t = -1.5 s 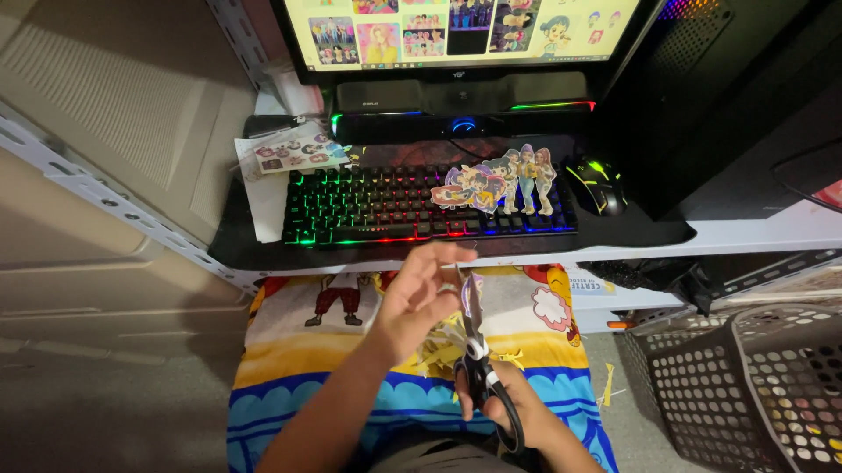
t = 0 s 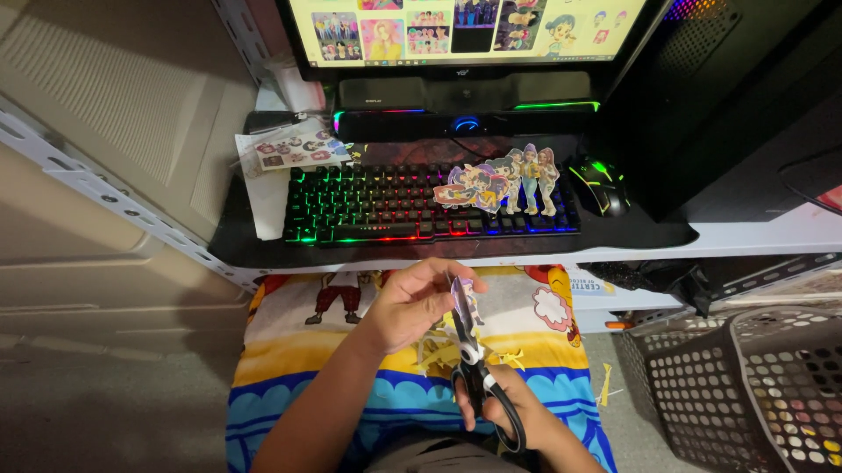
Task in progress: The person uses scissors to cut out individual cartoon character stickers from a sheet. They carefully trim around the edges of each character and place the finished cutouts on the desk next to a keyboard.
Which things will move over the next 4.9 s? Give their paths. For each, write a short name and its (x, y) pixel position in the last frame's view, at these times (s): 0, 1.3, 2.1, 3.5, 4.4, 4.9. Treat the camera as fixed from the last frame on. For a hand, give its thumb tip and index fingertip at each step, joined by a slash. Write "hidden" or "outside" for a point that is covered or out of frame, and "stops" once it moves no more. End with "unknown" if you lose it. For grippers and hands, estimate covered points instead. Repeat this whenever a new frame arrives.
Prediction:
purple-haired character cutout: (467, 297) (470, 303) (468, 316) (463, 324) (474, 318) (471, 311)
left hand: (454, 299)/(469, 279) (458, 310)/(471, 284) (457, 318)/(475, 293) (447, 313)/(459, 286) (451, 307)/(433, 257) (460, 309)/(447, 258)

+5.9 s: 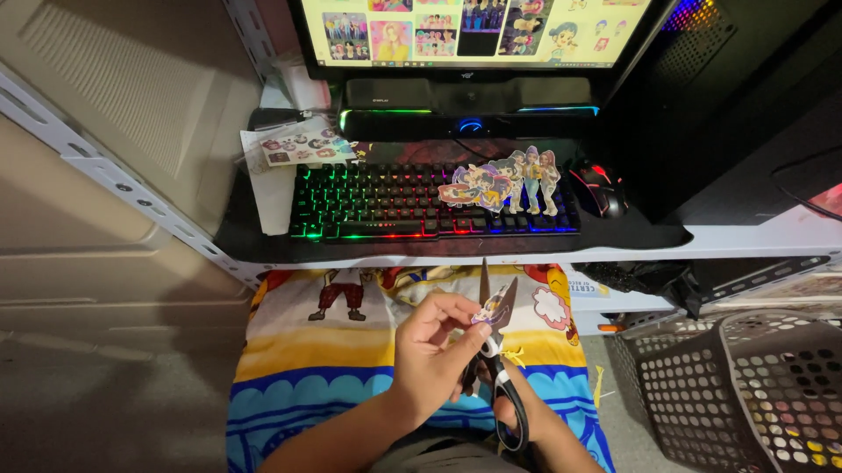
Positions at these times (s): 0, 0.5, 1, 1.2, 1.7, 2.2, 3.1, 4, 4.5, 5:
black and white scissors: (492, 347) (490, 346) (488, 347) (488, 346) (495, 348) (543, 324) (570, 327) (594, 366) (586, 364) (517, 340)
purple-haired character cutout: (489, 310) (488, 308) (484, 306) (484, 307) (474, 290) (435, 281) hidden hidden hidden hidden
colorful cartoon-print pillow: (412, 372) (412, 372) (412, 372) (412, 372) (412, 372) (412, 372) (412, 372) (412, 372) (412, 372) (441, 371)
pile of yellow and white paper scraps: (450, 351) (450, 351) (450, 351) (450, 351) (450, 351) (450, 351) (470, 343) hidden hidden hidden
left hand: (482, 327)/(479, 318) (483, 327)/(474, 319) (480, 326)/(476, 313) (479, 324)/(478, 309) (453, 308)/(453, 293) (413, 283)/(427, 277) (465, 365)/(450, 285) (482, 245)/(481, 243) (394, 409)/(397, 321) (378, 440)/(397, 412)
right hand: (507, 406)/(452, 382) (504, 404)/(453, 384) (504, 399)/(460, 398) (505, 396)/(458, 399) (498, 402)/(464, 405) (502, 375)/(493, 355) (532, 346)/(521, 345) (558, 367)/(542, 372) (568, 385)/(564, 383) (521, 362)/(506, 339)

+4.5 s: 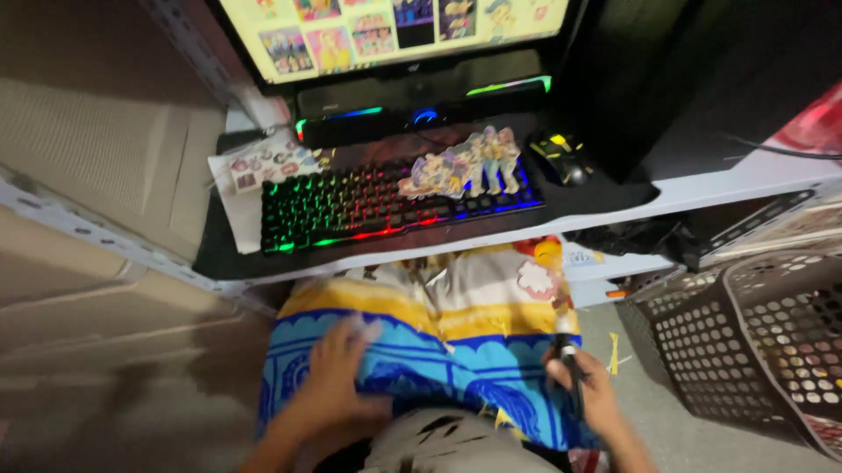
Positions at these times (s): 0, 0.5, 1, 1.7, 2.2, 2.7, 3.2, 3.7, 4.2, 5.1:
black and white scissors: (564, 342) (490, 328) (480, 284) (462, 288) (453, 345) (451, 331) (464, 318) (459, 318) (470, 324) (428, 330)
sheet of cartoon stickers: (270, 164) (270, 164) (270, 164) (270, 164) (270, 164) (270, 164) (271, 162) (280, 150) (398, 235) (414, 238)
colorful cartoon-print pillow: (421, 344) (418, 367) (402, 354) (403, 360) (400, 371) (387, 352) stops
left hand: (387, 412)/(378, 327) (367, 441)/(381, 413) (371, 436)/(395, 409) (355, 452)/(387, 424) (342, 471)/(372, 436) (335, 370)/(341, 350) (235, 168)/(226, 166) (256, 188)/(205, 164) (363, 270)/(358, 241) (379, 294)/(365, 253)
right hand: (549, 365)/(546, 364) (494, 348)/(482, 329) (477, 294)/(475, 271) (449, 300)/(476, 288) (461, 368)/(481, 354) (455, 355)/(463, 347) (469, 344)/(487, 350) (467, 346)/(483, 349) (475, 368)/(450, 339) (435, 375)/(418, 369)

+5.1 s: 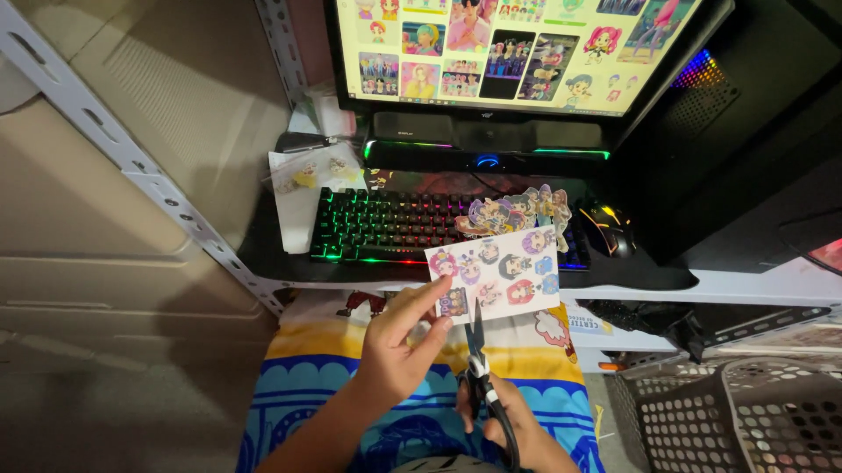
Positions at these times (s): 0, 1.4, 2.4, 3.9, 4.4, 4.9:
black and white scissors: (479, 367) (474, 365) (468, 368) (435, 309) (352, 237) (371, 233)
sheet of cartoon stickers: (495, 273) (482, 270) (463, 279) (434, 273) (347, 214) (341, 233)
small rectangular purple POP sticker: hidden hidden hidden (397, 252) (315, 194) (310, 194)
left hand: (446, 322)/(444, 278) (442, 324)/(438, 282) (430, 290)/(426, 268) (394, 255)/(395, 231) (316, 197)/(315, 179) (312, 199)/(294, 183)
right hand: (488, 417)/(457, 404) (477, 416)/(470, 418) (484, 410)/(463, 428) (465, 347)/(427, 368) (375, 247)/(357, 294) (395, 244)/(363, 288)

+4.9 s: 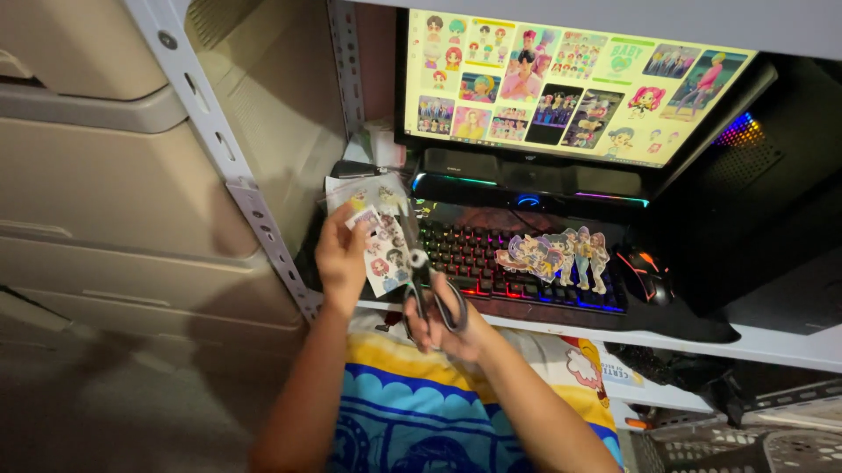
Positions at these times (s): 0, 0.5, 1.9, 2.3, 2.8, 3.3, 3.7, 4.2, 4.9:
black and white scissors: (418, 260) (493, 364) (504, 368) (508, 366) (511, 367) (512, 371) (508, 372) (508, 367) (501, 373)
small rectangular purple POP sticker: (363, 219) (470, 320) (486, 331) (491, 330) (492, 330) (489, 329) (488, 328) (488, 329) (481, 325)
left hand: (364, 224)/(350, 208) (469, 325)/(467, 297) (482, 335)/(491, 319) (479, 331)/(494, 315) (478, 329)/(486, 311) (476, 327)/(483, 309) (477, 326)/(484, 309) (476, 331)/(482, 315) (472, 319)/(470, 299)
right hand: (441, 272)/(406, 312) (515, 430)/(458, 406) (525, 430)/(465, 410) (534, 431)/(473, 411) (538, 427)/(474, 412) (540, 431)/(481, 422) (537, 431)/(484, 429) (535, 429)/(480, 423) (528, 432)/(484, 434)

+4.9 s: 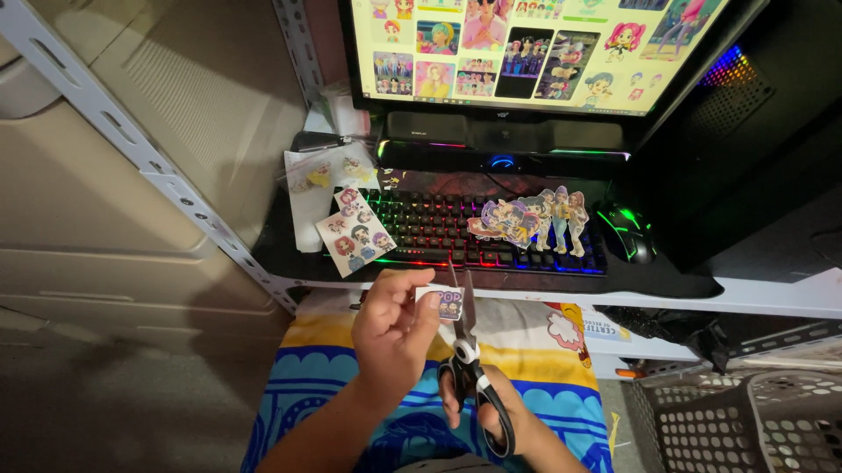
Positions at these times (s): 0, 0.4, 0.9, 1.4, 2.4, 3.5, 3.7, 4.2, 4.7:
left hand: (433, 297)/(430, 276) (443, 303)/(436, 278) (443, 301)/(435, 279) (448, 308)/(438, 292) (441, 307)/(411, 321) (456, 316)/(456, 326) (458, 315)/(455, 326) (453, 312)/(451, 314) (453, 315)/(446, 328)

